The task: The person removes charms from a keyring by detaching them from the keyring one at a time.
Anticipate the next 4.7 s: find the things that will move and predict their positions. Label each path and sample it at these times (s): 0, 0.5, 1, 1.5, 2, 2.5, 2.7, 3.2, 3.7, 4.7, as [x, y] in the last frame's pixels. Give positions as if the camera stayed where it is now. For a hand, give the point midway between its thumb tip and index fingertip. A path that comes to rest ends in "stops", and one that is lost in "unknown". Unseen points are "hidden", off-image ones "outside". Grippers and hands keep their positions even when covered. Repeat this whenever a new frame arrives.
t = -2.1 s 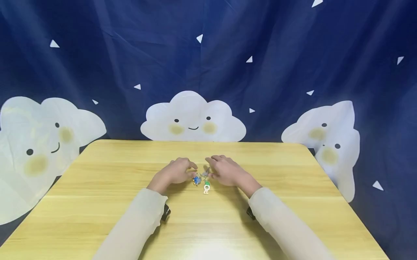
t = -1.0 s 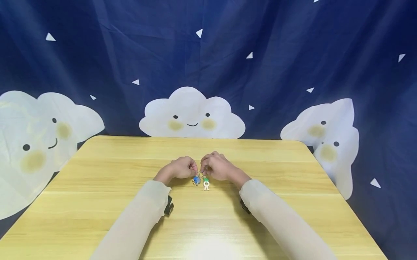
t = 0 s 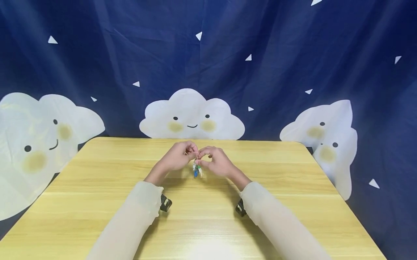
keyring with key, green bell and white astronaut charm: [197, 167] [200, 157] [204, 152] [208, 155] [206, 149] [207, 147] [207, 151] [205, 151] [203, 152] [200, 149]
blue charm with small ring: [196, 173] [204, 164] [209, 156] [211, 157] [211, 153] [212, 155] [212, 159] [208, 163] [206, 160] [204, 160]
left hand: [196, 154] [195, 147] [197, 145] [205, 144] [203, 137] [203, 139] [203, 139] [203, 137] [200, 138] [198, 135]
right hand: [195, 162] [199, 152] [205, 144] [206, 144] [207, 142] [208, 142] [208, 143] [208, 144] [207, 145] [205, 149]

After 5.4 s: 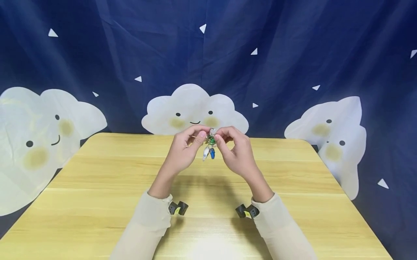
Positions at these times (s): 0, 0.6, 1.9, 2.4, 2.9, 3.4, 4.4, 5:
keyring with key, green bell and white astronaut charm: [210, 143] [213, 148] [213, 151] [208, 145] [204, 143] [206, 143] [201, 144] [207, 148]
left hand: [207, 132] [210, 139] [208, 138] [205, 134] [202, 130] [200, 129] [199, 128] [203, 132]
right hand: [214, 137] [219, 134] [215, 139] [212, 139] [205, 146] [211, 141] [207, 143] [213, 141]

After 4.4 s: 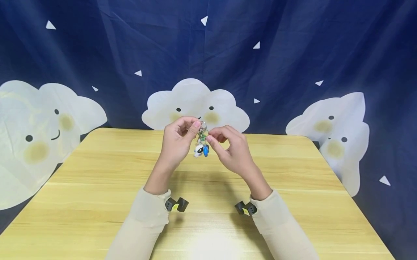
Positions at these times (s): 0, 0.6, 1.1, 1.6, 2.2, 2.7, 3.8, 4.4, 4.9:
keyring with key, green bell and white astronaut charm: [201, 139] [208, 143] [207, 141] [211, 144] [208, 142] [206, 141] [206, 141] [204, 142] [214, 150]
blue charm with small ring: [206, 150] [212, 153] [210, 152] [216, 153] [213, 147] [212, 150] [212, 150] [210, 152] [216, 148]
left hand: [200, 123] [204, 127] [203, 126] [206, 128] [204, 126] [204, 125] [204, 129] [202, 128] [204, 132]
right hand: [207, 138] [214, 137] [214, 135] [213, 133] [213, 135] [210, 134] [215, 131] [210, 137] [217, 132]

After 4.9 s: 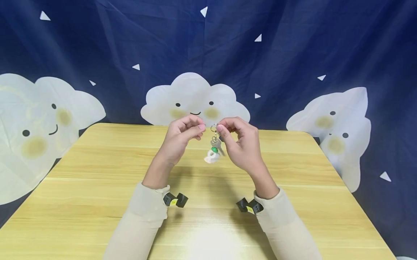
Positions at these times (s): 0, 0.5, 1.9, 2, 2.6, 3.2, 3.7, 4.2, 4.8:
keyring with key, green bell and white astronaut charm: [214, 146] [217, 144] [209, 142] [209, 141] [205, 140] [210, 141] [207, 139] [205, 143] [206, 144]
left hand: [203, 127] [213, 134] [209, 126] [208, 126] [206, 123] [209, 123] [206, 123] [201, 126] [201, 129]

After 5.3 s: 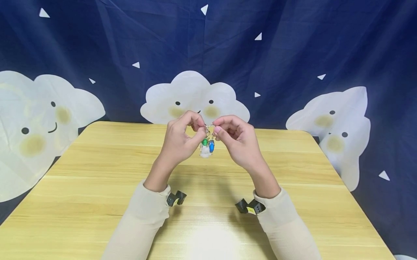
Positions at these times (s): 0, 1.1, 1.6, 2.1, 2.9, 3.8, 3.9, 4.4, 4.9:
keyring with key, green bell and white astronaut charm: [205, 142] [203, 143] [204, 142] [211, 143] [215, 141] [212, 140] stops
blue charm with small ring: [212, 146] [209, 148] [210, 140] [217, 144] [221, 141] [223, 138] [223, 138] [218, 138] [220, 141]
left hand: [201, 127] [198, 126] [199, 127] [208, 128] [214, 132] [211, 128] [211, 126] [211, 123] [210, 119]
right hand: [213, 128] [205, 134] [211, 129] [218, 125] [222, 123] [226, 120] [225, 121] stops

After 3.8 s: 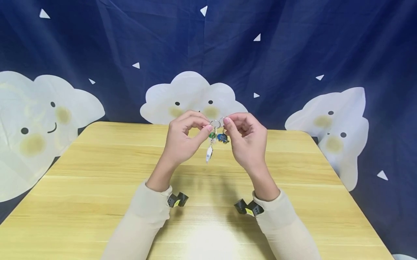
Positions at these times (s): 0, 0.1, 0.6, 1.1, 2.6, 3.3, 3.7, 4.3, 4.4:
keyring with key, green bell and white astronaut charm: [212, 139] [212, 136] [210, 140] [211, 137] [212, 139] [203, 135] [205, 137] stops
blue charm with small ring: [222, 138] [222, 137] [217, 138] [220, 141] [218, 141] [218, 143] [219, 165] [221, 170] [221, 170]
left hand: [210, 128] [210, 126] [210, 123] [210, 119] [208, 122] [201, 117] [203, 118] [206, 121] [206, 121]
right hand: [225, 120] [224, 120] [221, 122] [223, 123] [222, 123] [218, 126] [221, 155] stops

